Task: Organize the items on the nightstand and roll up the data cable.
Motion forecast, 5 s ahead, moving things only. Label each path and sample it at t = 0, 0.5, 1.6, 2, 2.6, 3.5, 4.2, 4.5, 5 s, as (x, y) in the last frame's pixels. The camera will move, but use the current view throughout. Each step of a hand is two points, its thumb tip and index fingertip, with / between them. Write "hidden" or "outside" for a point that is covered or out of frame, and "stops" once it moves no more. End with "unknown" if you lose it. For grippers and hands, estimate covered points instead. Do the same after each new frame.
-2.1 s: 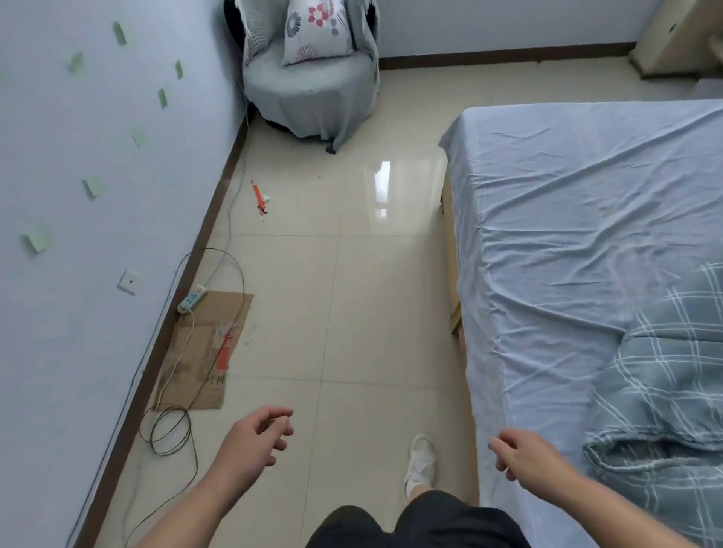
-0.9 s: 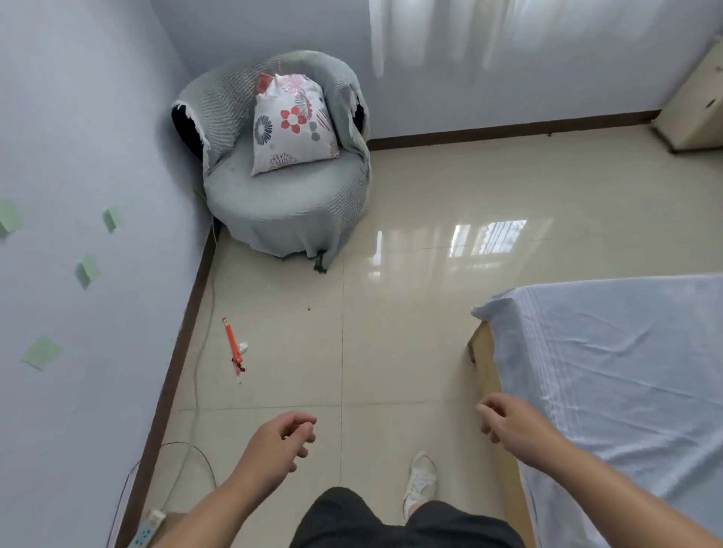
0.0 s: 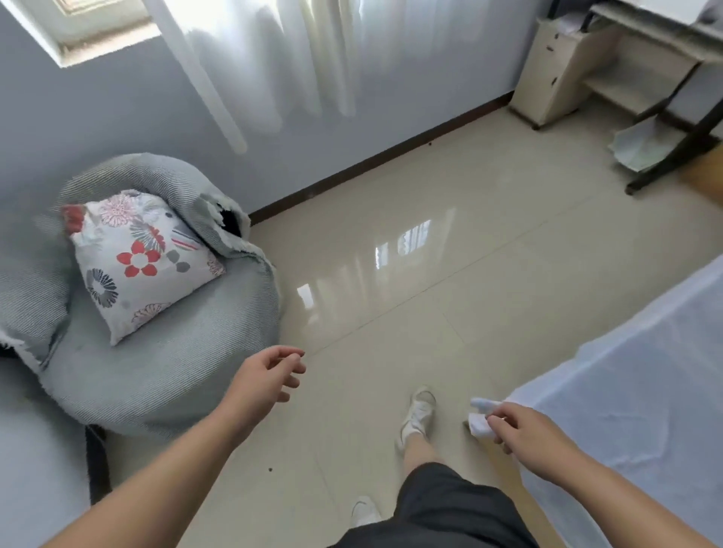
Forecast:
left hand: (292, 357)/(302, 355) (359, 251)/(367, 252) (600, 85)/(605, 89) (640, 71)/(643, 75) outside outside outside outside outside
right hand: (495, 423)/(493, 440) (496, 212)/(491, 221) (707, 144)/(697, 148) outside outside outside outside outside outside

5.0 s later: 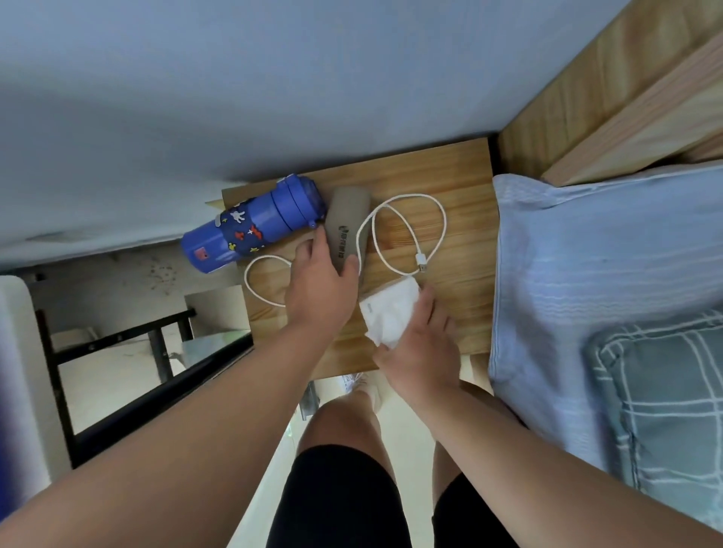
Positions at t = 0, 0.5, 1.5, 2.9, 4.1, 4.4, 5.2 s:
blue water bottle: (252, 224) (252, 224) (252, 224) (272, 225) (377, 129) (361, 140) (365, 81)
gray-brown glasses case: (346, 232) (349, 278) (410, 179) (438, 199) stops
white tissue pack: (392, 313) (429, 345) (468, 161) (482, 160) stops
white data cable: (373, 235) (373, 235) (373, 235) (366, 301) (392, 321) (391, 318) (408, 311)
left hand: (352, 252)/(317, 222) (369, 307)/(327, 272) (432, 211)/(381, 195) (287, 247)/(265, 205) (399, 164)/(346, 122) (381, 171)/(326, 133) (359, 250)/(396, 274)
right hand: (374, 348)/(429, 288) (428, 375)/(451, 335) (456, 178)/(498, 146) (445, 310)/(425, 306) (435, 365)/(409, 353) (438, 361)/(410, 349) (439, 349)/(413, 355)

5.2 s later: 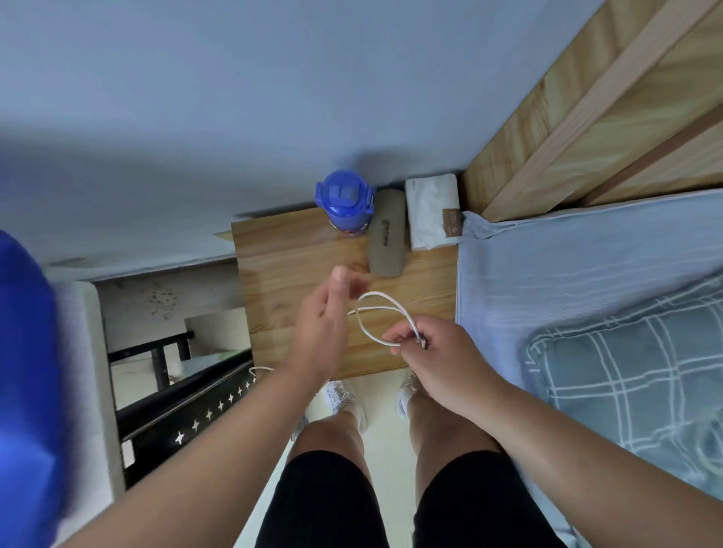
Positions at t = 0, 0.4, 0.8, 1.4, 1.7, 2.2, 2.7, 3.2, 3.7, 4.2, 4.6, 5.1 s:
white data cable: (378, 316) (418, 477) hidden hidden hidden hidden hidden hidden hidden hidden hidden hidden
left hand: (340, 267)/(368, 286) (388, 368)/outside unknown
right hand: (399, 340)/(379, 343) (441, 400)/(419, 423) unknown

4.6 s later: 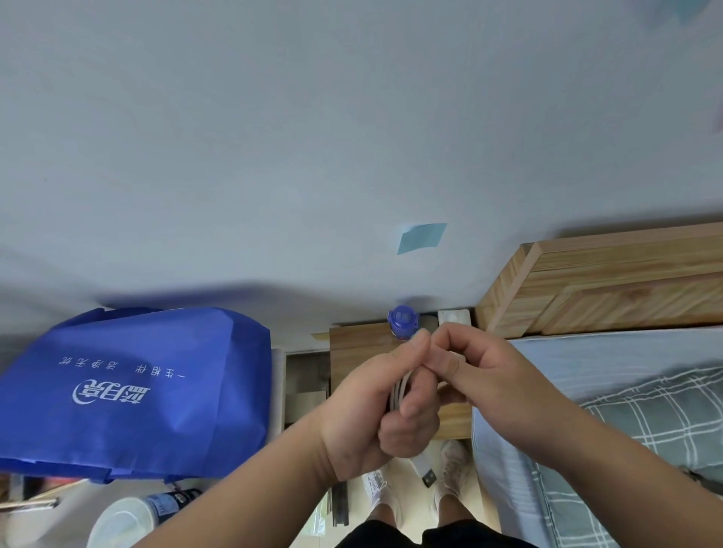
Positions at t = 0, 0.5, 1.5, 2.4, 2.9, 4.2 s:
white data cable: (401, 395) (431, 394) (441, 373) (412, 364) (400, 386) (394, 355)
left hand: (438, 334)/(418, 409) (441, 351)/(429, 388) (422, 330)/(426, 348) (396, 360)/(399, 344) (391, 392)/(386, 382) (386, 364)/(378, 363)
right hand: (417, 346)/(428, 376) (445, 339)/(449, 370) (456, 324)/(435, 354) (437, 364)/(426, 363) (406, 393)/(409, 389) (409, 389)/(407, 389)

